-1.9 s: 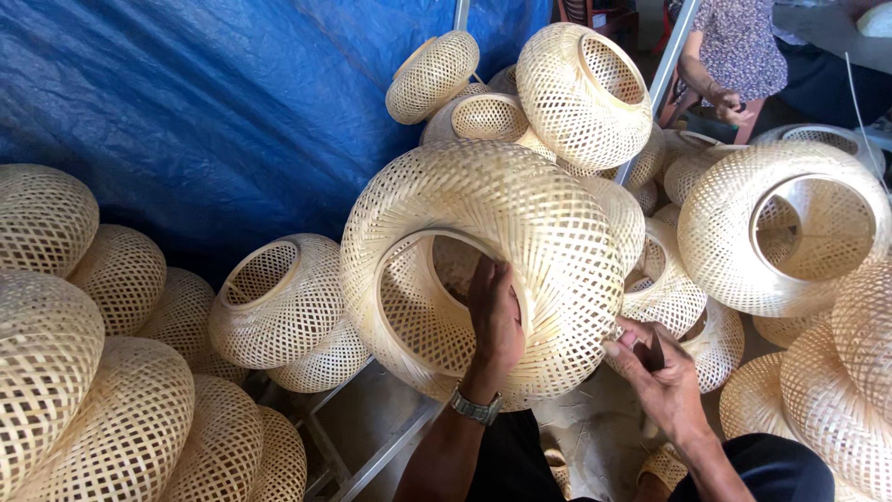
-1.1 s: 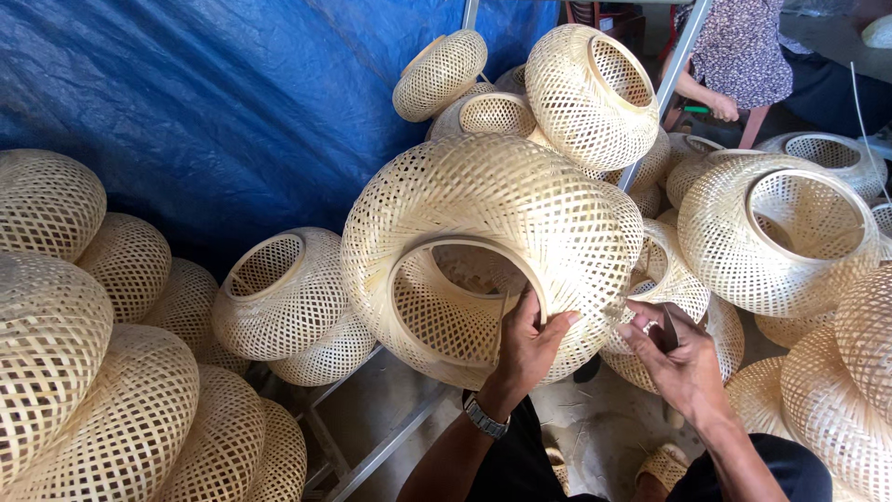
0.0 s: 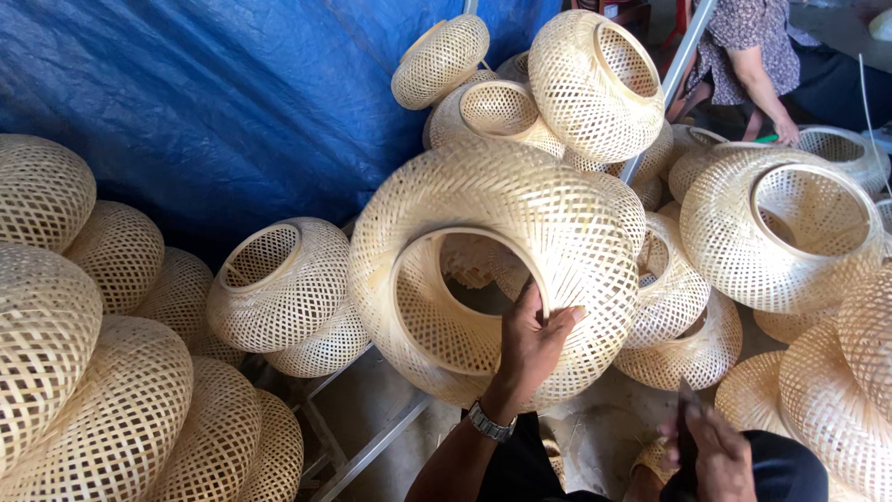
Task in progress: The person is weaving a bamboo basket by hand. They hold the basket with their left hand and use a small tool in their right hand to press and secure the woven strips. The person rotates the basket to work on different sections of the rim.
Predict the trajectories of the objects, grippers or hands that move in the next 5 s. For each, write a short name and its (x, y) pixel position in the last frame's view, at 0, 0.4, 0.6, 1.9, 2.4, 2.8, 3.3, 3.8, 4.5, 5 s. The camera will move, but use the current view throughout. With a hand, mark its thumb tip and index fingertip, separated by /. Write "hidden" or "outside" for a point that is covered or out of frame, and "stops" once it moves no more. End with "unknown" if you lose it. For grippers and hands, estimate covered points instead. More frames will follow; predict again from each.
knife with wooden handle: (686, 439) (722, 380) (718, 376) (717, 376) (717, 374) (722, 374) (715, 375) (712, 377) (713, 375) (723, 326)
left hand: (580, 309)/(566, 272) (597, 324)/(577, 277) (598, 329)/(577, 280) (592, 317)/(570, 264) (587, 317)/(571, 271) (586, 315)/(565, 273) (585, 317)/(565, 269) (583, 317)/(564, 275) (585, 322)/(568, 275) (580, 337)/(568, 298)
right hand: (692, 414)/(679, 395) (653, 354)/(642, 327) (651, 354)/(628, 322) (672, 339)/(641, 338) (646, 328)/(618, 305) (669, 332)/(639, 328) (660, 331)/(630, 314) (647, 335)/(625, 316) (638, 321)/(624, 318) (664, 284)/(667, 280)

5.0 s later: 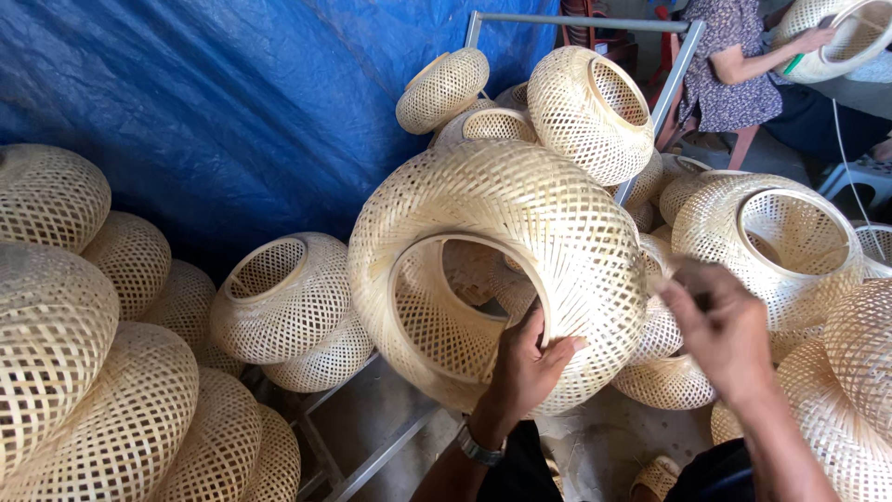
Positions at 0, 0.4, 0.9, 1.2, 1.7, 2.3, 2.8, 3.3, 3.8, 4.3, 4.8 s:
round woven bamboo basket: (498, 276) (506, 298) (511, 319) (520, 319) (526, 318) (512, 320) (531, 269) (530, 268) (513, 270) (529, 284) (539, 290)
knife with wooden handle: (714, 332) (669, 356) (653, 384) (655, 391) (669, 452) (686, 453) (766, 376) (741, 376) (733, 379) (742, 375) (736, 360)
left hand: (579, 341)/(568, 304) (554, 373)/(552, 334) (530, 352)/(529, 325) (513, 300)/(519, 299) (560, 313)/(551, 289) (566, 335)/(547, 297) (606, 309)/(588, 263) (612, 313)/(591, 266) (604, 319)/(584, 270) (601, 324)/(588, 271) (601, 326)/(590, 276)
right hand: (658, 292)/(661, 289) (619, 325)/(637, 273) (616, 357)/(628, 307) (620, 361)/(636, 314) (694, 391)/(653, 398) (694, 385)/(664, 380) (665, 350)/(688, 292) (637, 352)/(636, 272) (625, 350)/(622, 280) (639, 350)/(604, 301) (655, 329)/(641, 279)

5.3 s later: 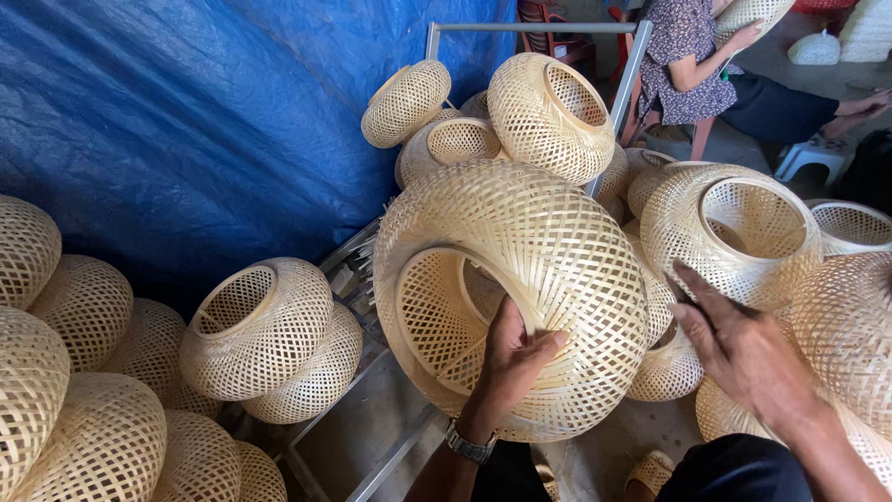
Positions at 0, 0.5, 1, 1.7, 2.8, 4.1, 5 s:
round woven bamboo basket: (511, 300) (541, 315) (512, 293) (509, 290) (516, 283) (537, 280) (526, 281)
knife with wooden handle: (732, 349) (703, 381) (669, 373) (667, 375) (678, 359) (682, 377) (689, 371)
left hand: (560, 336)/(544, 287) (532, 319)/(529, 295) (544, 337)/(519, 300) (538, 339)/(521, 304) (541, 336)/(528, 306) (546, 334)/(534, 296) (540, 346)/(527, 314)
right hand: (678, 310)/(685, 267) (651, 332)/(655, 309) (594, 357)/(596, 319) (607, 343)/(606, 329) (607, 338)/(609, 314) (615, 348)/(609, 325) (622, 335)/(628, 308)

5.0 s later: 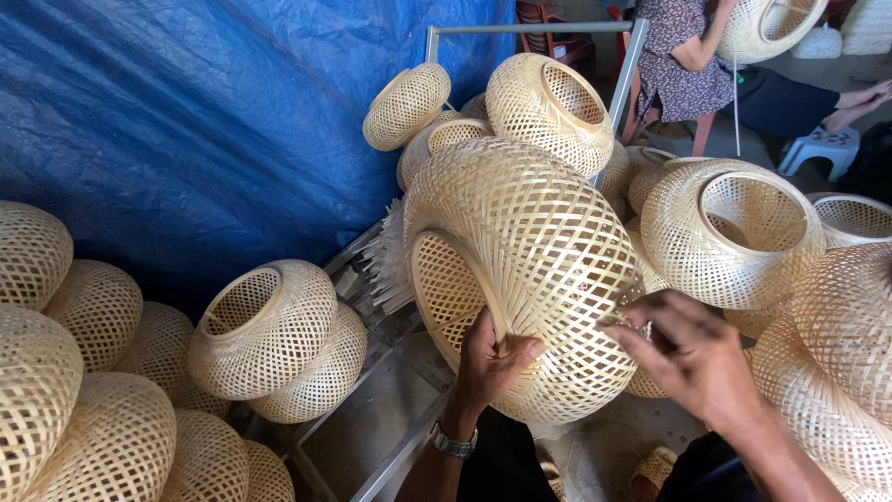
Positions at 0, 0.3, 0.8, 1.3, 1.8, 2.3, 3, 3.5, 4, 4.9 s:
round woven bamboo basket: (524, 279) (512, 304) (507, 333) (511, 326) (507, 311) (523, 316) (525, 315) (506, 309) (517, 325) (490, 277)
knife with wooden handle: (686, 365) (672, 370) (645, 381) (655, 388) (650, 385) (681, 372) (687, 365) (634, 385) (650, 406) (655, 420)
left hand: (538, 342)/(525, 311) (520, 363)/(510, 329) (469, 328)/(479, 339) (496, 302)/(493, 292) (507, 296)/(499, 279) (503, 285)/(501, 277) (506, 291)/(503, 277) (505, 323)/(497, 300) (426, 296)/(458, 285) (530, 280)/(529, 262)
right hand: (619, 330)/(625, 304) (608, 326)/(621, 283) (579, 366)/(600, 301) (591, 357)/(586, 341) (587, 355)/(597, 336) (613, 359)/(597, 334) (630, 331)/(628, 308) (575, 353)/(607, 299) (595, 383)/(622, 323) (640, 396)/(632, 388)

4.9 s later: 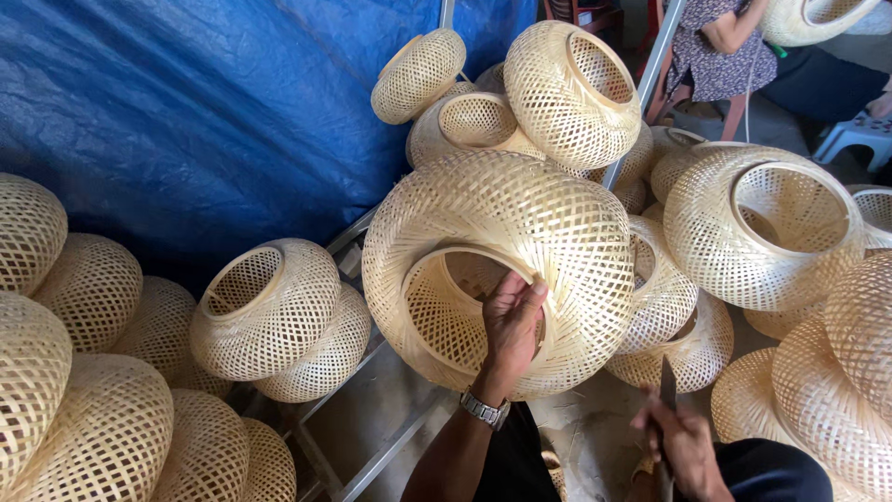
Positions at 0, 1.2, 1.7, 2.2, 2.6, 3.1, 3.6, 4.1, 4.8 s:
round woven bamboo basket: (498, 275) (508, 314) (549, 320) (548, 303) (538, 292) (615, 309) (605, 271) (702, 276) (656, 257)
knife with wooden handle: (666, 425) (672, 345) (708, 380) (687, 448) (679, 460) (681, 464) (669, 461) (630, 470) (787, 400)
left hand: (541, 280)/(540, 260) (588, 379)/(588, 372) (557, 324)/(552, 296) (611, 306)/(610, 288) (610, 312)/(612, 298) (586, 299)/(595, 280) (614, 320)/(623, 299) (631, 373)/(641, 339) (459, 298)/(496, 276)
right hand: (651, 400)/(643, 391) (612, 336)/(634, 264) (660, 358)/(682, 308) (665, 421)/(648, 435) (638, 423)/(623, 445) (652, 435)/(638, 455) (681, 401)/(641, 404) (652, 383)/(628, 377) (780, 372)/(790, 348)

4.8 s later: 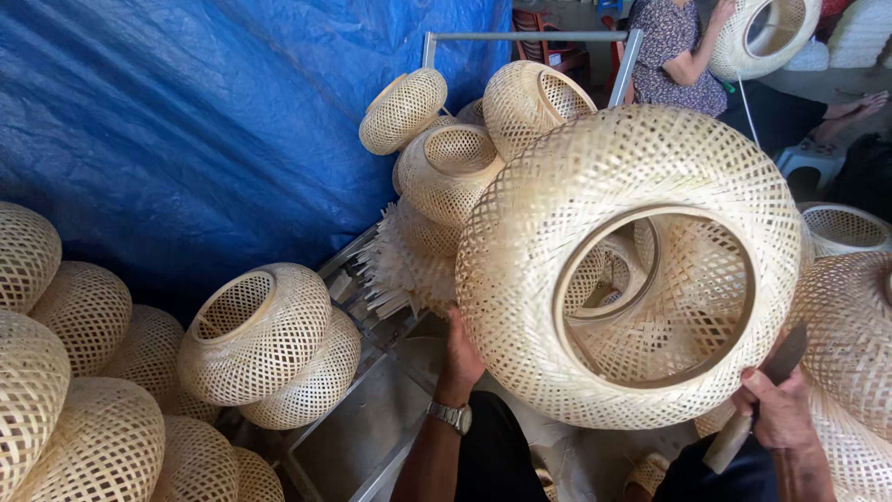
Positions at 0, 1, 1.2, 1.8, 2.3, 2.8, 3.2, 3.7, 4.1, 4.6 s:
round woven bamboo basket: (629, 266) (561, 304) (533, 327) (511, 347) (498, 352) (491, 324) (487, 317) (493, 314) (489, 315) (488, 309)
knife with wooden handle: (754, 397) (706, 413) (670, 427) (647, 443) (626, 457) (656, 384) (643, 372) (645, 370) (637, 379) (666, 348)
left hand: (448, 308)/(483, 288) (414, 339)/(441, 318) (400, 365)/(423, 345) (363, 405)/(373, 393) (502, 330)/(511, 312) (516, 313)/(528, 303) (518, 312)/(528, 316) (532, 312)/(532, 337) (531, 311)/(534, 334) (523, 323)/(532, 343)
right hand: (746, 371)/(754, 350) (667, 396)/(707, 328) (633, 412)/(678, 348) (608, 427)/(660, 364) (590, 447)/(642, 388) (609, 365)/(609, 338) (587, 359)/(597, 333) (592, 358)/(604, 334) (579, 361)/(586, 328) (612, 336)/(623, 308)

